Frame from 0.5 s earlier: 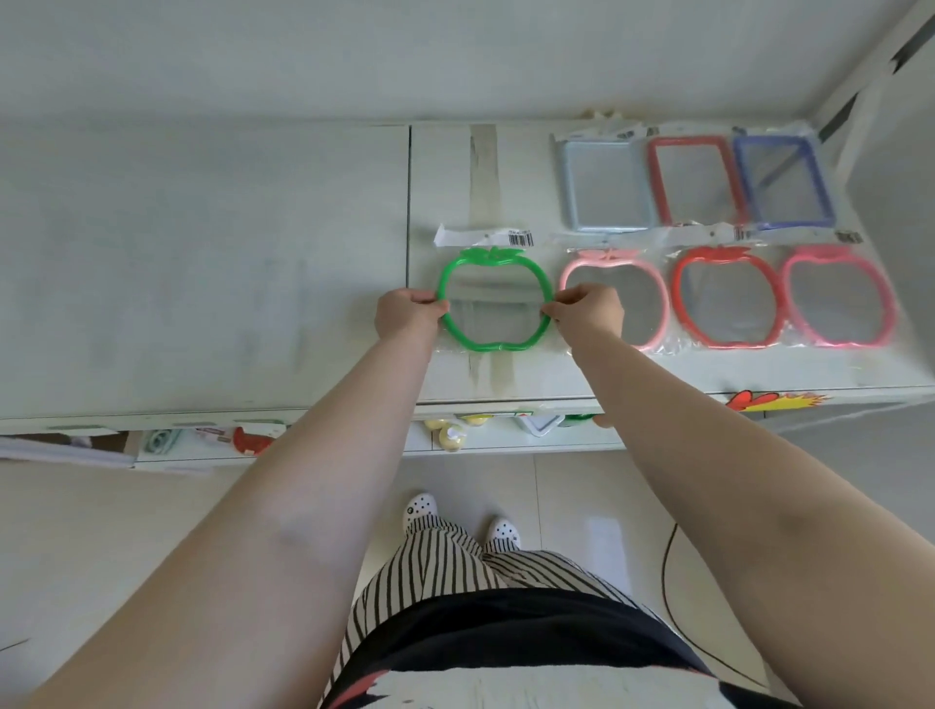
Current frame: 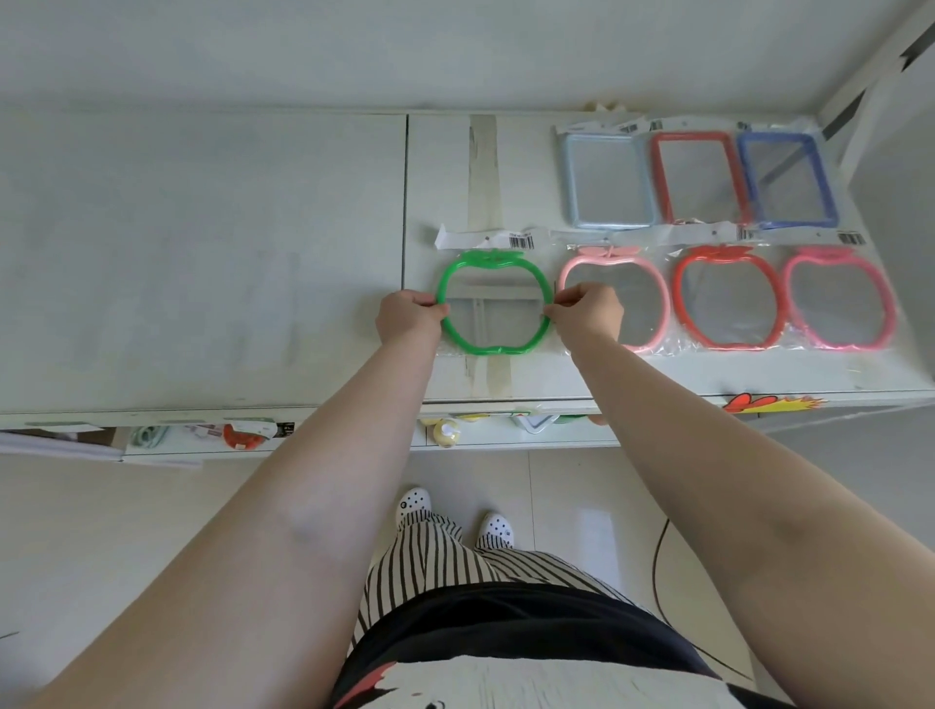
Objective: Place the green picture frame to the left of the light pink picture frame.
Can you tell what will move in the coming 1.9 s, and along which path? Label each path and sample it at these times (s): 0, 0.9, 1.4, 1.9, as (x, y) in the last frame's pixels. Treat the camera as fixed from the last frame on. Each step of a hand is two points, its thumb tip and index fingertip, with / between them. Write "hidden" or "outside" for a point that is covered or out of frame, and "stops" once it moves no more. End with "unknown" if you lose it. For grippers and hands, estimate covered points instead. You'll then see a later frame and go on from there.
left hand: (451, 309)/(440, 300) (442, 312)/(435, 296) (440, 306)/(425, 287) (437, 306)/(430, 288)
right hand: (549, 309)/(552, 300) (539, 309)/(570, 292) (545, 309)/(571, 287) (546, 308)/(571, 283)

